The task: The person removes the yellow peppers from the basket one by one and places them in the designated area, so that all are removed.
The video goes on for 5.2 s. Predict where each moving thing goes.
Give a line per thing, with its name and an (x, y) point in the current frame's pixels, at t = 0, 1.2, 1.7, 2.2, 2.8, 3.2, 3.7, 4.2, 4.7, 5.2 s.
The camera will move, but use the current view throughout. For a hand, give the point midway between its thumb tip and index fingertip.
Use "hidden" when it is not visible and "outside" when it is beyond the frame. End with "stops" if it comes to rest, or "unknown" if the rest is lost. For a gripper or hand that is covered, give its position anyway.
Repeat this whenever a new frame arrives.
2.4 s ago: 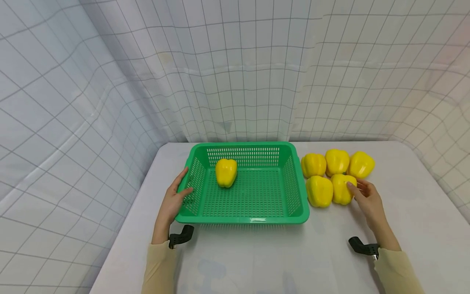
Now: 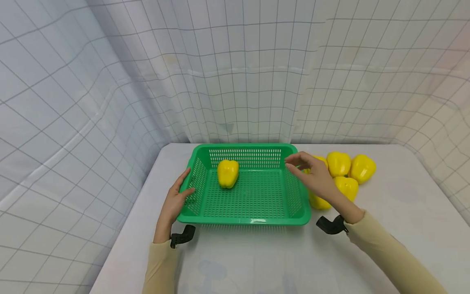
yellow bell pepper: (228, 173) (228, 173) (228, 173) (228, 173) (227, 174) (227, 175) (231, 178) (238, 180) (243, 181) (246, 177)
right hand: (279, 164) (236, 162) (227, 164) (221, 163) (217, 165) (217, 167) (221, 171) (227, 172) (232, 175) (236, 171)

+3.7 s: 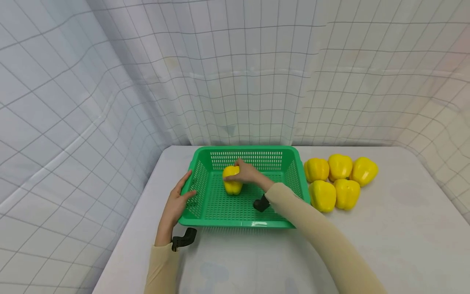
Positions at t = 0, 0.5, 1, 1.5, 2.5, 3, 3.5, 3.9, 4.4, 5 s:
yellow bell pepper: (233, 180) (239, 182) (244, 183) (247, 179) (257, 173) (269, 172) (282, 169) (296, 168) (316, 167) (345, 169)
right hand: (222, 173) (229, 175) (234, 177) (237, 173) (247, 167) (259, 163) (274, 160) (287, 158) (309, 155) (338, 157)

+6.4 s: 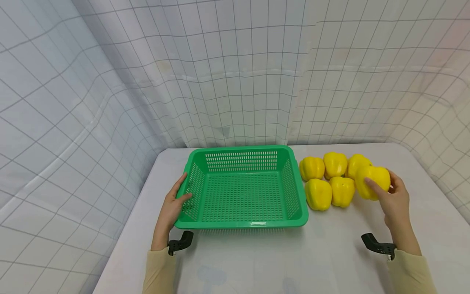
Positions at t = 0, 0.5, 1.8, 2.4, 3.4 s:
yellow bell pepper: (372, 182) (373, 189) (369, 195) (369, 194) hidden
right hand: (368, 174) (369, 179) (367, 187) (367, 187) unknown

